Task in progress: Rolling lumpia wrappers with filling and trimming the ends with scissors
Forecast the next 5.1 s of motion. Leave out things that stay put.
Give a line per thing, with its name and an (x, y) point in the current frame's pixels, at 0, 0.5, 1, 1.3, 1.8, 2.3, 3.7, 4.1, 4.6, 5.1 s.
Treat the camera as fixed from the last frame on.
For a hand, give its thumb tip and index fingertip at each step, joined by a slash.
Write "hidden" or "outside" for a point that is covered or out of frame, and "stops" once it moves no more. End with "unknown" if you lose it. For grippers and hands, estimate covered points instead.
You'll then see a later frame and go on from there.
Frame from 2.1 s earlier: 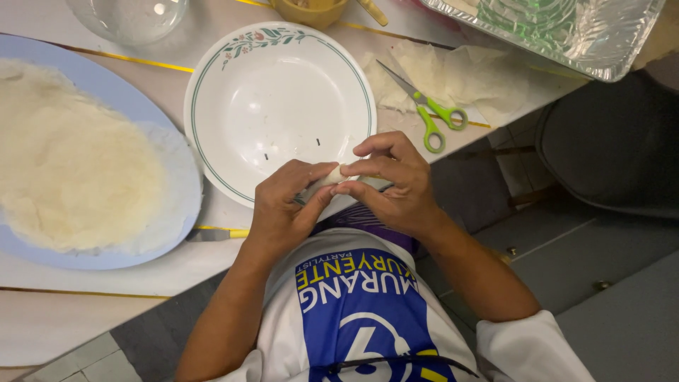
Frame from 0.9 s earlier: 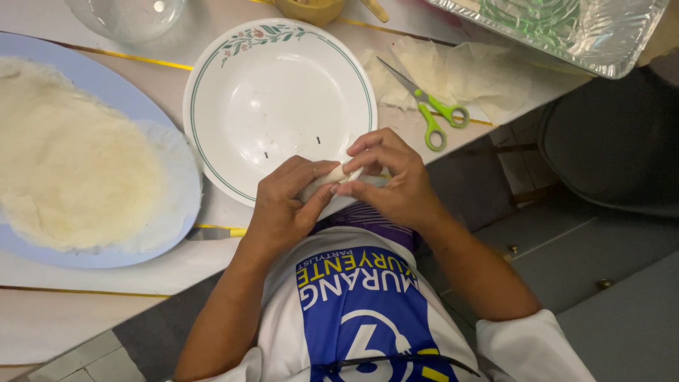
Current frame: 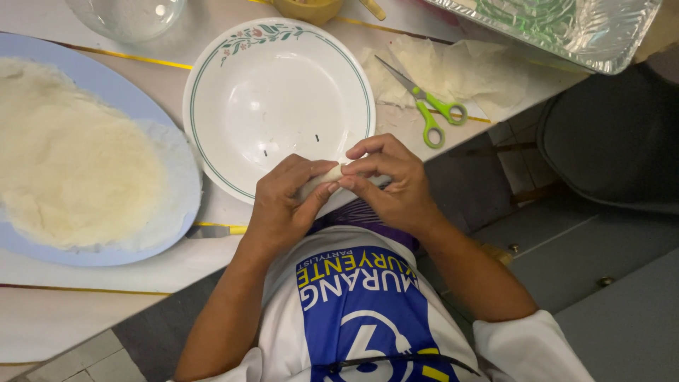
rolled lumpia: (325, 177) (331, 177) (334, 174) (335, 173) (336, 173) (342, 173) (343, 148) (345, 153) (360, 147) (380, 130)
green-handled scissors: (420, 95) (420, 95) (420, 95) (420, 95) (420, 95) (420, 95) (426, 114) (420, 128) (443, 123) (431, 166)
left hand: (335, 182)/(336, 165) (339, 181)/(342, 162) (342, 180)/(346, 164) (342, 179)/(346, 162) (344, 179)/(346, 160) (349, 176)/(350, 159) (351, 153)/(350, 139) (353, 160)/(352, 143) (370, 152)/(369, 136) (390, 136)/(388, 120)
right hand: (341, 181)/(342, 171) (346, 184)/(348, 169) (350, 175)/(349, 170) (344, 188)/(353, 170) (354, 186)/(364, 159) (385, 170)/(391, 156) (443, 156)/(454, 138) (443, 157)/(445, 130) (449, 156)/(462, 131) (424, 216)/(423, 183)

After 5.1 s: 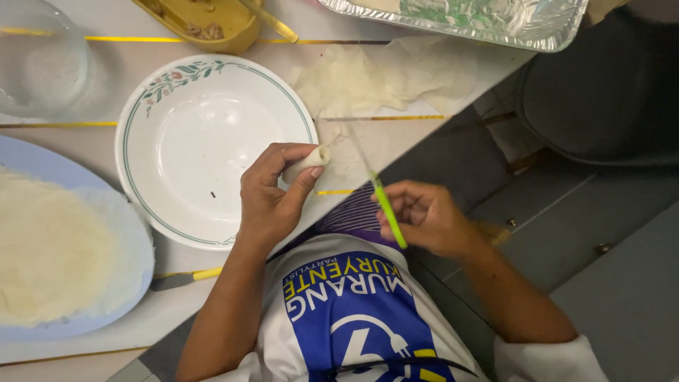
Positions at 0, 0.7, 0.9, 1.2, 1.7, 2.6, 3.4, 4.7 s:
rolled lumpia: (308, 162) (315, 162) (314, 162) (315, 163) (316, 166) (314, 170) (315, 174) (319, 173)
green-handled scissors: (377, 183) (360, 193) (359, 193) (358, 198) (359, 201) (356, 204) (361, 208) (353, 204)
left hand: (319, 167)/(315, 150) (328, 165)/(324, 148) (328, 165)/(324, 151) (327, 167)/(326, 153) (325, 170)/(328, 158) (324, 172)/(329, 160) (324, 178)/(334, 168) (323, 176)/(334, 163)
right hand: (379, 235)/(376, 198) (370, 243)/(359, 214) (368, 244)/(358, 220) (367, 247)/(357, 221) (367, 245)/(358, 221) (364, 248)/(354, 225) (372, 254)/(354, 222) (358, 250)/(346, 222)

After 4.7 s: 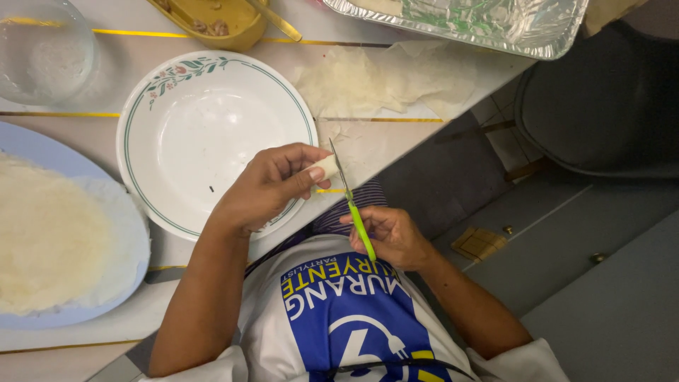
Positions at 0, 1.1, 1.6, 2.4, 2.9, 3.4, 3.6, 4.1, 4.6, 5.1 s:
rolled lumpia: (318, 170) (313, 172) (313, 170) (313, 169) (310, 168) (308, 169) (306, 170) (305, 167) stops

